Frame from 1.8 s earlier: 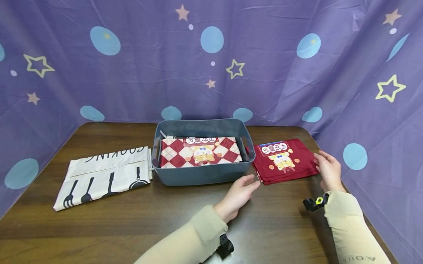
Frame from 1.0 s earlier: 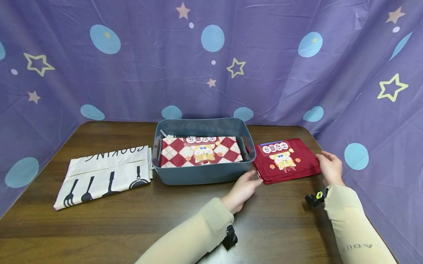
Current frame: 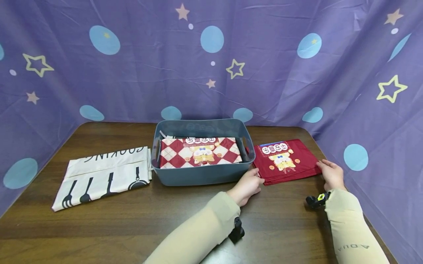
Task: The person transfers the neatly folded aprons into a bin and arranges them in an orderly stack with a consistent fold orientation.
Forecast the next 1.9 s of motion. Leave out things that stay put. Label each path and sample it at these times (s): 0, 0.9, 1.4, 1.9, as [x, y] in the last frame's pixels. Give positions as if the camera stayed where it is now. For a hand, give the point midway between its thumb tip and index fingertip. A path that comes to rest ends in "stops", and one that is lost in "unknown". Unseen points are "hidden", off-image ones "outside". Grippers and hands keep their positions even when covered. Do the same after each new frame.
right hand: [314, 161] [314, 163] [311, 166] [312, 170]

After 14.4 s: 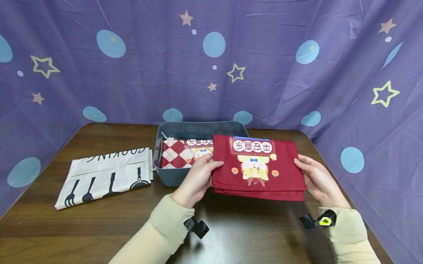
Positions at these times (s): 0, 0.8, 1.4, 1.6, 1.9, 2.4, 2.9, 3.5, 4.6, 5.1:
folded red apron with cartoon print: [256, 166] [248, 164] [240, 166] [238, 167] [235, 167] [231, 169] [225, 167] [220, 166] [216, 158] [216, 156]
left hand: [218, 157] [208, 156] [200, 158] [198, 159] [195, 159] [190, 161] [183, 158] [178, 160] [173, 152] [172, 153]
right hand: [288, 158] [281, 157] [273, 158] [271, 158] [269, 158] [265, 157] [259, 156] [254, 154] [250, 147] [251, 144]

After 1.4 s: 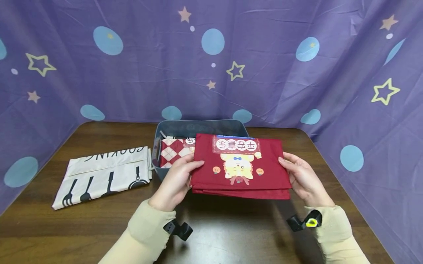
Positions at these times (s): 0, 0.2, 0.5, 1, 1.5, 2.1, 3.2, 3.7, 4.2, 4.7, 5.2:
folded red apron with cartoon print: [239, 165] [238, 166] [235, 166] [231, 168] [225, 166] [219, 165] [215, 157] [216, 155] [215, 153] stops
left hand: [199, 157] [197, 158] [194, 158] [189, 160] [182, 157] [177, 159] [172, 152] [171, 152] [169, 151] [170, 151] [169, 146]
right hand: [273, 156] [271, 156] [268, 157] [265, 156] [259, 155] [253, 153] [250, 146] [250, 142] [250, 141] stops

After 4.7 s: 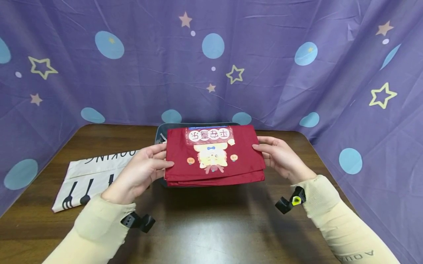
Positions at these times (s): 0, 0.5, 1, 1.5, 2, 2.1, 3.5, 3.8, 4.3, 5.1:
folded red apron with cartoon print: [213, 154] [213, 153] [210, 148] [208, 146] [208, 142] [207, 142] [204, 142] [204, 141] [204, 146] [201, 158]
left hand: [169, 151] [169, 146] [166, 142] [165, 139] [164, 135] [164, 135] [165, 129] [164, 130] [161, 133] [160, 132]
right hand: [248, 143] [247, 141] [244, 135] [243, 131] [242, 128] [241, 128] [236, 130] stops

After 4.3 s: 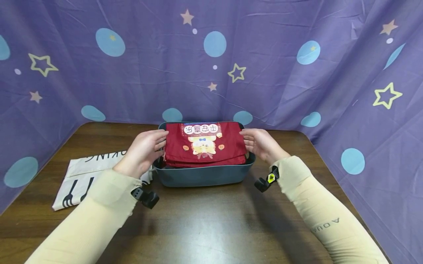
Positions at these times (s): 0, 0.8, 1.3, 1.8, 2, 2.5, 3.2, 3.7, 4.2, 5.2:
folded red apron with cartoon print: [205, 144] [201, 157] stops
left hand: [161, 131] [160, 129] [161, 127] [157, 127] [155, 129] [150, 132] [143, 141] [135, 147] [128, 156] [119, 168]
right hand: [235, 132] [235, 129] [234, 126] [230, 126] [227, 126] [220, 130] [213, 137] [207, 145] [202, 151] [191, 162]

